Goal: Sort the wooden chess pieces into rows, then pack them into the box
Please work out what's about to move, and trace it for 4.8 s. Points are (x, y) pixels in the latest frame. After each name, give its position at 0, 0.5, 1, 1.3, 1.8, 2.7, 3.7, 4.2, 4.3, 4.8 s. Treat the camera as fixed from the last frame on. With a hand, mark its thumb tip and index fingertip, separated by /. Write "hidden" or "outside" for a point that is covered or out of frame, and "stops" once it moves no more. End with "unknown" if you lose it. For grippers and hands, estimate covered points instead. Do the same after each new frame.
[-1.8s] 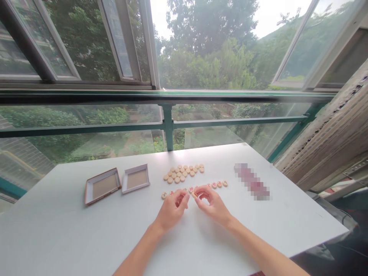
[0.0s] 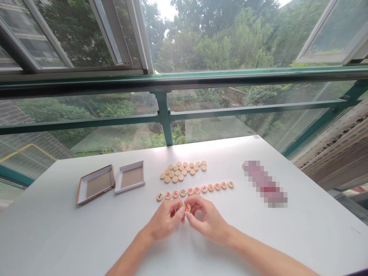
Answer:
round wooden chess piece: (187, 208) (188, 207) (189, 210) (188, 209) (188, 210) (193, 205) (233, 194) stops
right hand: (187, 214)/(185, 208) (187, 212)/(185, 209) (191, 205)/(187, 210) (189, 211)/(188, 210) (190, 208)/(188, 212) (197, 202)/(192, 203) (235, 189)/(235, 194) (237, 180)/(236, 182) (229, 173)/(226, 172) (203, 168)/(205, 168)

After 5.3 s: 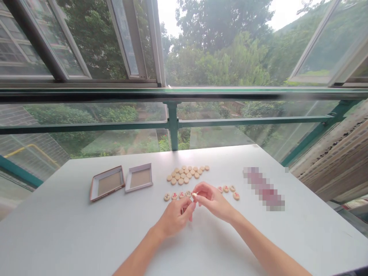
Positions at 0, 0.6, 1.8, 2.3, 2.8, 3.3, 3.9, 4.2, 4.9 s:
round wooden chess piece: (194, 195) hidden (193, 204) stops
right hand: (195, 195)/(194, 195) (195, 203)/(188, 200) (195, 207)/(189, 201) (194, 204)/(192, 207) (194, 205)/(192, 204) (195, 203)/(192, 206) (193, 210)/(191, 204) (193, 210)/(191, 205) (192, 211)/(191, 207)

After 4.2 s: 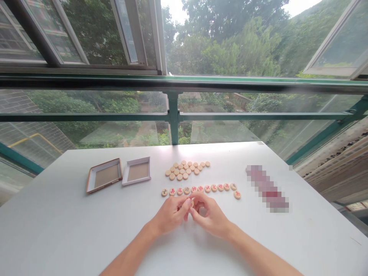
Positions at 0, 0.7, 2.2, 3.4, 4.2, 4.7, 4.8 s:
round wooden chess piece: (193, 203) (193, 203) (197, 199) (229, 202) (230, 196) stops
left hand: (191, 200)/(189, 216) (191, 200)/(190, 215) (191, 211)/(189, 216) stops
right hand: (190, 209)/(188, 203) (190, 210)/(188, 205) (198, 198)/(197, 199) (235, 210)/(230, 207) (236, 206)/(230, 196) (226, 175)/(221, 169) (218, 168)/(215, 162)

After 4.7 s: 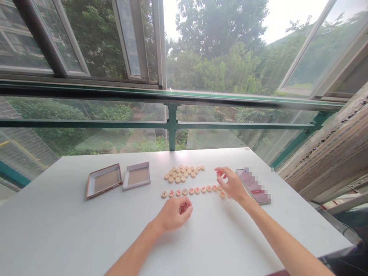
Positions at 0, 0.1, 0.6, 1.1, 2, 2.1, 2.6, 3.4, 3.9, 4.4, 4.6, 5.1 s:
round wooden chess piece: (202, 168) (202, 168) (203, 167) (194, 200) (192, 202) (192, 202) (191, 202) (191, 201) (190, 201) (191, 200) (192, 201) (192, 205)
left hand: (190, 209)/(189, 213) (190, 208)/(189, 213) (190, 208)/(190, 212) (190, 202)/(188, 212) (192, 199)/(188, 213) (191, 199)/(188, 213) (190, 204)/(187, 212) (190, 201)/(189, 213) (190, 206)/(188, 214) (189, 205)/(188, 214) (189, 205)/(190, 213) (191, 202)/(191, 214)
right hand: (219, 175)/(215, 171) (212, 170)/(209, 165) (204, 169)/(202, 167) (194, 204)/(193, 201) (192, 205)/(191, 199) (192, 206)/(190, 199) (194, 206)/(191, 200) (193, 204)/(189, 198) (193, 201)/(190, 200) (194, 203)/(191, 199) (193, 205)/(190, 199) (194, 210)/(189, 204)

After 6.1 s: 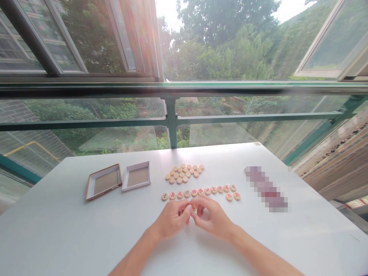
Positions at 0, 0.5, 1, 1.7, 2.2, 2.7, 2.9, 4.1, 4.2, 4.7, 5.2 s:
round wooden chess piece: (194, 210) (194, 210) (193, 210) (205, 199) (225, 196) (224, 200) (223, 199) hidden hidden hidden (223, 198)
round wooden chess piece: (201, 167) (201, 167) (201, 167) (201, 167) (201, 167) (201, 167) (201, 167) (201, 167) (201, 168) (200, 186) (197, 205)
right hand: (195, 215)/(190, 209) (197, 217)/(190, 210) (197, 214)/(189, 208) (210, 204)/(206, 203) (229, 200)/(226, 199) (226, 201)/(224, 201) (226, 201)/(224, 201) (207, 171)/(198, 168) (206, 170)/(200, 170) (204, 188)/(198, 188) (196, 209)/(189, 204)

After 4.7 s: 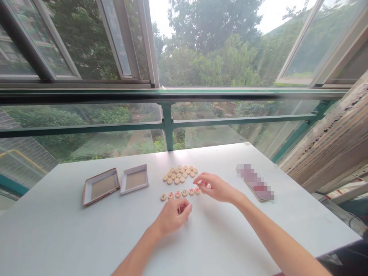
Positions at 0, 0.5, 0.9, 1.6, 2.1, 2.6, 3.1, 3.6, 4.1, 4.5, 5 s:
round wooden chess piece: (197, 182) (195, 200) (194, 204) (193, 202) (193, 202) (192, 202) (192, 202) (192, 202) (191, 202) (194, 202) (192, 204)
right hand: (201, 186)/(195, 186) (194, 205)/(188, 201) (193, 210)/(186, 205) (193, 208)/(191, 203) (194, 208)/(189, 201) (194, 207)/(189, 200) (192, 209)/(191, 202) (193, 209)/(188, 205) (193, 207)/(188, 202) (193, 206)/(189, 203) (193, 203)/(191, 207)

